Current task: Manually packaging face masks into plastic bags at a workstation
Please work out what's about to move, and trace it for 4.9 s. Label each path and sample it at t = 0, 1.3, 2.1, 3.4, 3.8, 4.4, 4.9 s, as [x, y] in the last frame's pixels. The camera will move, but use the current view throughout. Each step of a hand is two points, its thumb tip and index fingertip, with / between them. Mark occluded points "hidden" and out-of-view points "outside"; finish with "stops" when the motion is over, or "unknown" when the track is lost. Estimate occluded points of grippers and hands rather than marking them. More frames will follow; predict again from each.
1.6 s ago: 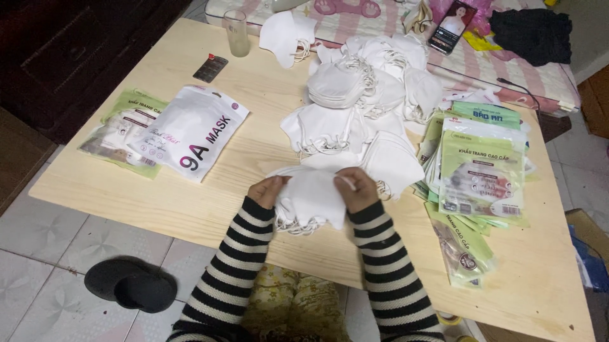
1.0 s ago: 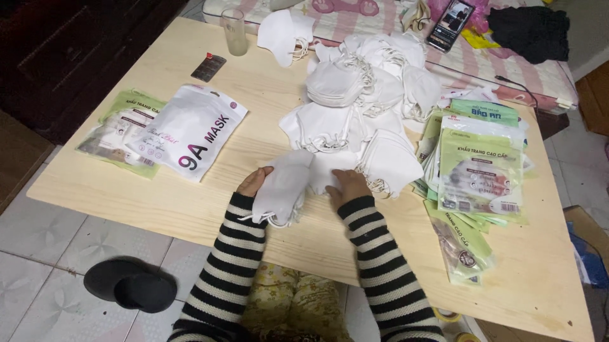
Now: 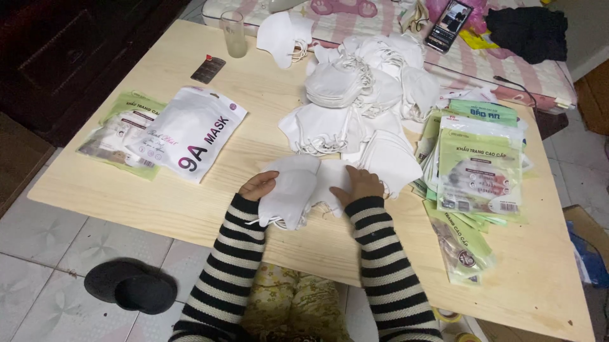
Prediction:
stack of white face masks: [288, 192] [276, 178] [289, 184] [283, 181] [290, 184] [291, 184] [318, 192]
white face mask: hidden [324, 179] [349, 160] hidden hidden hidden hidden
white face mask: hidden hidden [329, 182] [326, 179] [328, 180] [328, 170] [321, 181]
left hand: [273, 182]/[275, 171] [261, 164]/[265, 164] [268, 172]/[268, 171] [261, 168]/[257, 171] [264, 173]/[265, 172] [272, 177]/[265, 161] [316, 172]/[312, 167]
right hand: [333, 189]/[349, 168] [335, 180]/[336, 172] [351, 173]/[354, 166] [329, 190]/[332, 181] [326, 199]/[333, 188] [345, 177]/[345, 178] [337, 181]/[337, 184]

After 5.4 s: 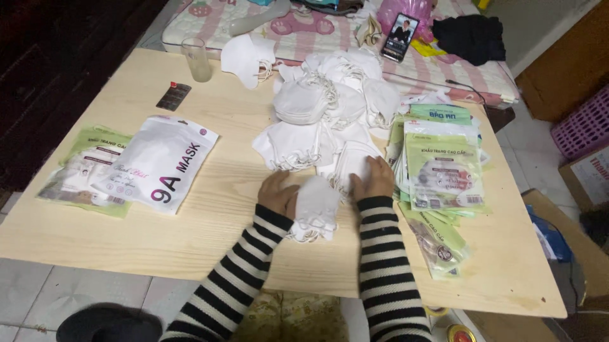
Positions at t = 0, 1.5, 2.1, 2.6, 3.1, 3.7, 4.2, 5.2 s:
white face mask: [358, 163] [358, 163] [317, 200] [313, 204] hidden hidden hidden hidden
white face mask: hidden hidden [358, 164] [358, 164] [355, 170] [345, 196] [317, 208] hidden
left hand: [294, 193]/[296, 189] [295, 185]/[303, 180] [301, 180]/[308, 195] [307, 186]/[312, 198] [299, 184]/[305, 192] [301, 183]/[308, 187] [301, 186]/[309, 193] [301, 188]/[306, 191]
right hand: [353, 178]/[369, 159] [381, 165]/[389, 166] [328, 187]/[333, 183] [318, 189]/[322, 184] [353, 181]/[369, 163] [349, 183]/[358, 173] [318, 197]/[323, 189] [363, 179]/[380, 161]

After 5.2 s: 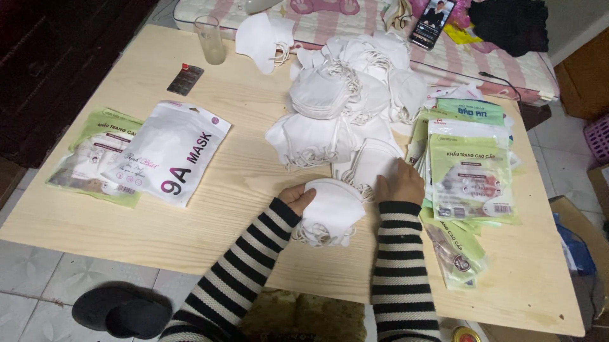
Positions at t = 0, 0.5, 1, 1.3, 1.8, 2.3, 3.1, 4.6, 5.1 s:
white face mask: [376, 164] [374, 167] [373, 168] [370, 171] [381, 167] [342, 200] hidden hidden hidden
right hand: [380, 177]/[400, 159] [389, 177]/[397, 172] [390, 179]/[396, 178] [390, 172]/[396, 172] [411, 168]/[411, 167] [363, 181]/[365, 175] [379, 176]/[415, 154] [378, 171]/[403, 154] [378, 175]/[400, 159]

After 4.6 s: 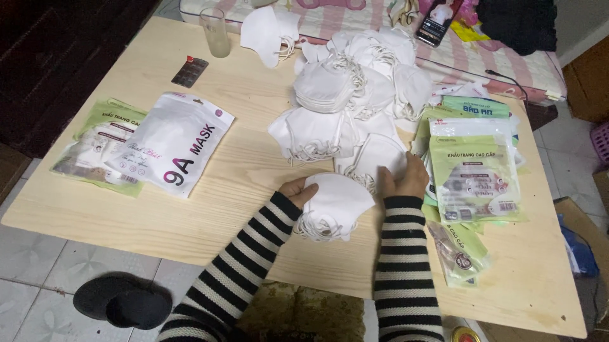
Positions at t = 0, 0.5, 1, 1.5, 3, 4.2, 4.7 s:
stack of white face masks: [334, 205] [334, 205] [334, 204] [335, 204] [331, 198] [324, 201] [265, 157]
left hand: [321, 181]/[324, 181] [321, 182]/[325, 181] [323, 180]/[325, 181] [319, 181]/[323, 181] [317, 180]/[318, 178] [311, 177]/[312, 173] [247, 162]/[252, 156]
right hand: [383, 169]/[409, 152] [382, 173]/[405, 157] [382, 174]/[407, 157] [404, 163]/[411, 165] [376, 177]/[414, 154] [350, 191]/[357, 183] [327, 197]/[346, 178]

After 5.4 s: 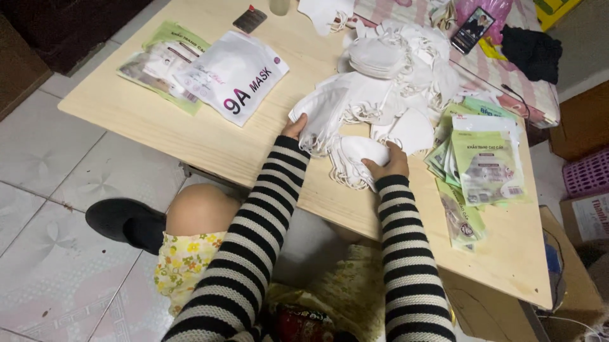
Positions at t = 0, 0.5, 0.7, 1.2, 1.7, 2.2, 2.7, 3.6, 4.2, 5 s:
stack of white face masks: [321, 114] [327, 128] [328, 130] [323, 133] [338, 127] [330, 115] [326, 118] [371, 144] [357, 136] [341, 140]
small stack of white face masks: [356, 161] [356, 162] [356, 161] [363, 157] [363, 157] [367, 151] [362, 156] [407, 128] [407, 129] [419, 113]
white face mask: [409, 131] [409, 131] [409, 131] [400, 119] [346, 126] hidden hidden hidden hidden hidden
left hand: [306, 111]/[306, 106] [309, 116]/[309, 110] [311, 118]/[310, 112] [309, 119]/[304, 117] [321, 108]/[319, 103] [319, 102]/[315, 94] [314, 101]/[312, 96] [360, 130]/[368, 126] [347, 122]/[354, 117] [345, 123]/[345, 124]
right hand: [364, 158]/[388, 142] [361, 158]/[380, 148] [356, 158]/[377, 149] [418, 118]/[429, 126] [364, 121]/[374, 123] [361, 154]/[370, 132] [356, 157]/[362, 137] [406, 137]/[427, 120] [416, 128]/[421, 119] [378, 128]/[380, 121]

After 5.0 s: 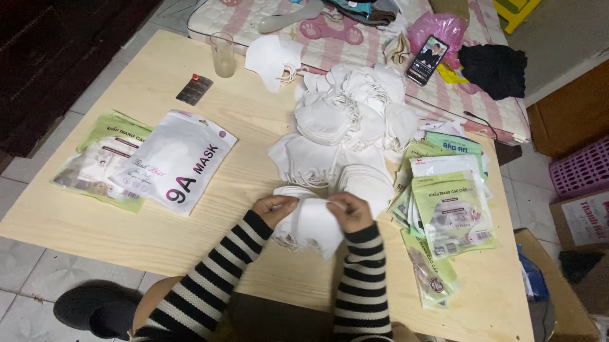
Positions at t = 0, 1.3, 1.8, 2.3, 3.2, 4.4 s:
stack of white face masks: [293, 217] [305, 219] [306, 223] [309, 222] [306, 224] [287, 205]
white face mask: hidden [356, 209] [314, 225] hidden hidden hidden
left hand: [295, 200]/[297, 197] [294, 195]/[302, 189] [293, 204]/[300, 202] [293, 203]/[298, 203] [294, 204]/[299, 202] [259, 181]/[258, 175]
right hand: [327, 204]/[328, 196] [374, 197]/[378, 196] [320, 208]/[325, 203] [361, 192]/[366, 179] [369, 196]/[377, 192] [323, 204]/[328, 200]

